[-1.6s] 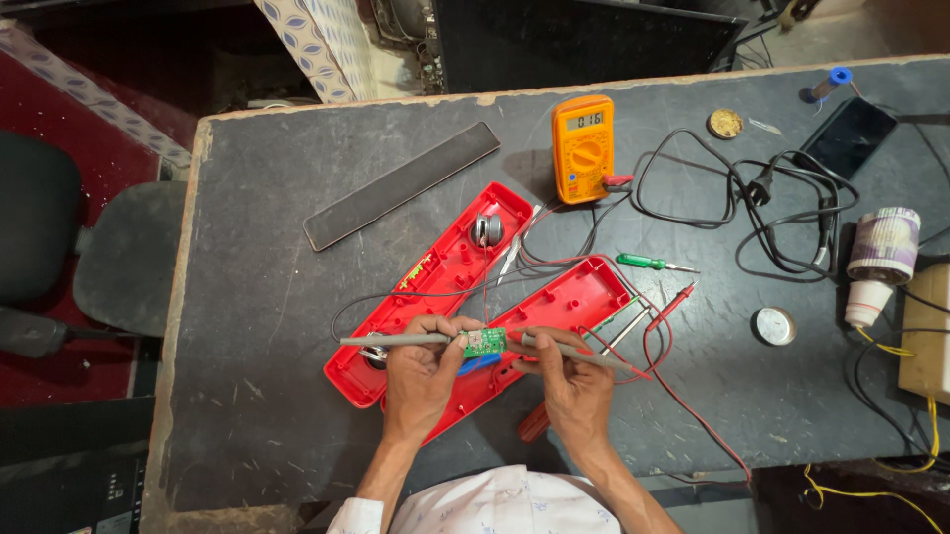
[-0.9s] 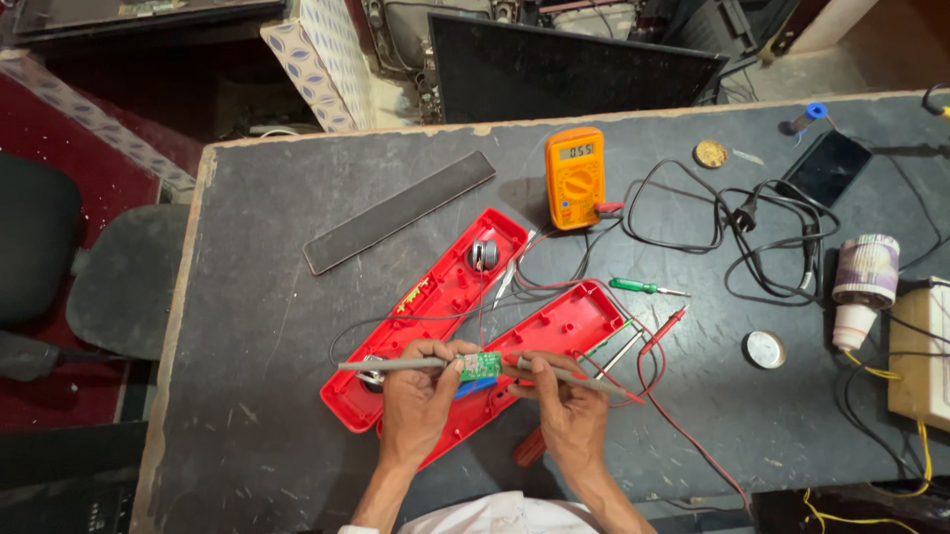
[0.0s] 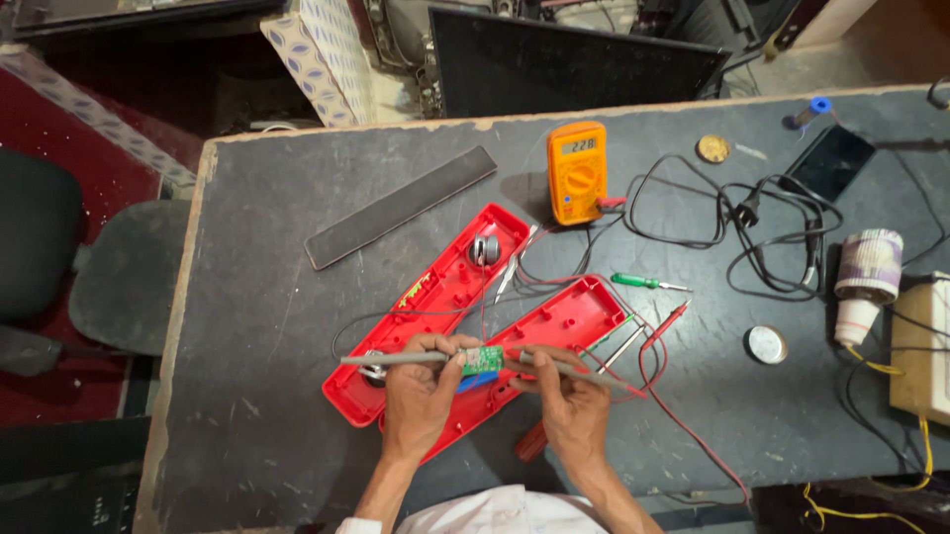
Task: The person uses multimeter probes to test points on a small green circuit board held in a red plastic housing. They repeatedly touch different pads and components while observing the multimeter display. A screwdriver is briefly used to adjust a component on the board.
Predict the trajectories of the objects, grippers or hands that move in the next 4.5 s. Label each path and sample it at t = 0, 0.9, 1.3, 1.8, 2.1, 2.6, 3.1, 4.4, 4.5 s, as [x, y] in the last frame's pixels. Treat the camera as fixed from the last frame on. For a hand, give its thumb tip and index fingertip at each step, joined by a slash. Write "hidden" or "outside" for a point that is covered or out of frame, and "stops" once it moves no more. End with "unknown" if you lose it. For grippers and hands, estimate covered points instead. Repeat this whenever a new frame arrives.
grey multimeter probe with black lead: [396, 357] [394, 358] [393, 360] [393, 358] [394, 359] [395, 361] [403, 387] [403, 358] [401, 357]
grey multimeter probe with red lead: [576, 372] [577, 373] [582, 369] [582, 369] [580, 370] [575, 379] [546, 369] stops
left hand: [460, 359]/[451, 350] [459, 360]/[448, 349] [459, 361]/[450, 351] [458, 360]/[448, 350] [460, 360]/[449, 351] [459, 361]/[450, 355] [464, 378]/[459, 369] [465, 365]/[457, 355] [466, 363]/[456, 353]
right hand: [542, 355]/[528, 348] [546, 356]/[530, 351] [555, 353]/[536, 343] [555, 354]/[533, 350] [551, 355]/[532, 352] [538, 350]/[529, 333] [507, 364]/[517, 336] stops

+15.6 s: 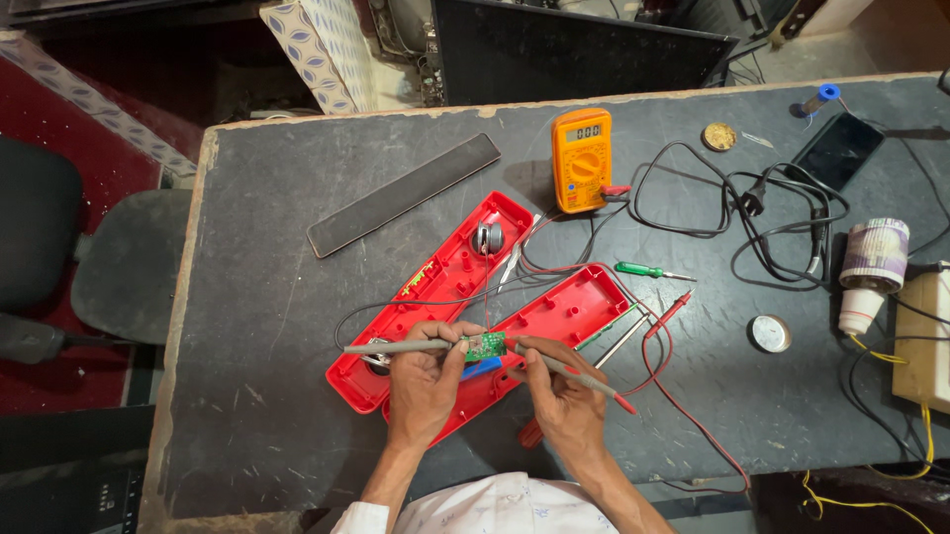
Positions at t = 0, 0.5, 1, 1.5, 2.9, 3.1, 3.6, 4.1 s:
grey multimeter probe with red lead: [574, 374] [573, 374] [574, 372] [574, 373] [583, 349] [588, 359] [640, 455] [661, 407]
right hand: [531, 355]/[522, 339] [530, 354]/[520, 339] [531, 354]/[520, 339] [528, 354]/[518, 339] [552, 337]/[530, 335] [556, 354]/[533, 358] [608, 481]/[614, 462] [675, 345]/[706, 372]

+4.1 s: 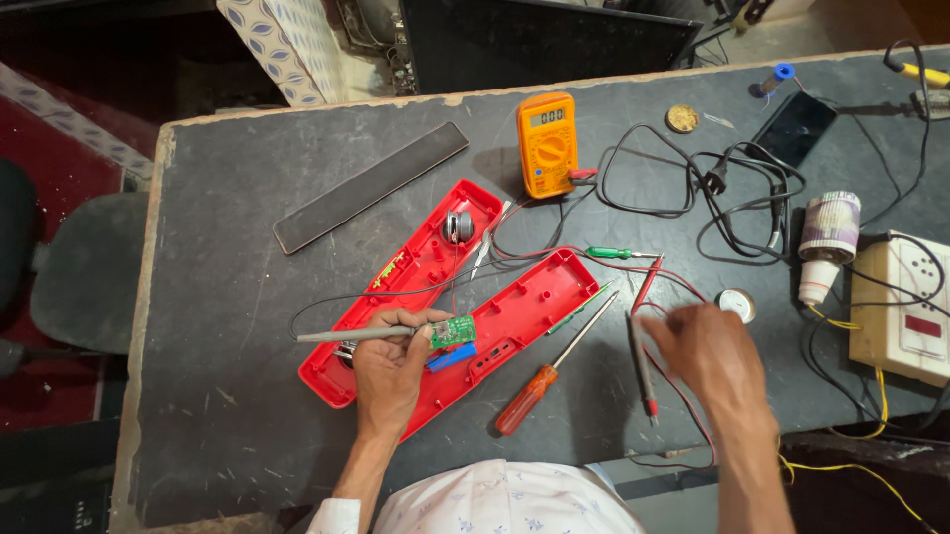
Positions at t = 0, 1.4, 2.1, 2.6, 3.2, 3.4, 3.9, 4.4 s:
small green circuit board: [451, 332] [456, 338] [460, 344] [463, 351] stops
grey multimeter probe with black lead: [358, 334] [363, 340] [383, 345] [388, 354] [386, 355] [386, 355] stops
long green-handled screwdriver: [582, 306] [595, 324] [535, 354] [524, 368] [516, 373] stops
left hand: [428, 330]/[418, 321] [434, 337]/[421, 326] [442, 343]/[434, 334] [446, 351]/[436, 342] stops
right hand: [645, 322]/[675, 347] [657, 334]/[631, 315] [491, 340]/[492, 325] [489, 354]/[489, 342] stops

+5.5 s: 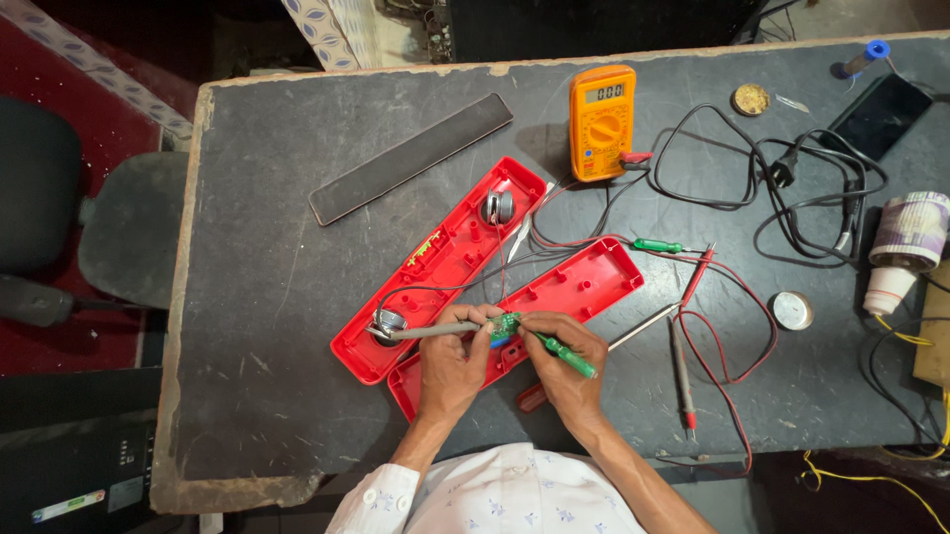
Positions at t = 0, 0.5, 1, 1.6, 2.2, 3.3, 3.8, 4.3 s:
grey multimeter probe with black lead: [433, 329] [430, 329] [429, 338] [417, 325] [400, 309] stops
long green-handled screwdriver: [561, 352] [563, 352] [569, 357] [570, 356] [566, 348] [593, 339] [608, 316] [587, 307]
left hand: [491, 328]/[485, 319] [487, 327]/[480, 317] [488, 333]/[482, 322] [476, 324]/[469, 321] [454, 314]/[458, 313] [503, 329]/[494, 305] [505, 327]/[497, 302] [513, 330]/[504, 307]
right hand: [524, 334]/[524, 322] [526, 332]/[525, 323] [527, 334]/[527, 324] [528, 332]/[527, 323] [521, 330]/[527, 305] [555, 317]/[547, 295] [559, 311]/[555, 303] [549, 317]/[546, 319]

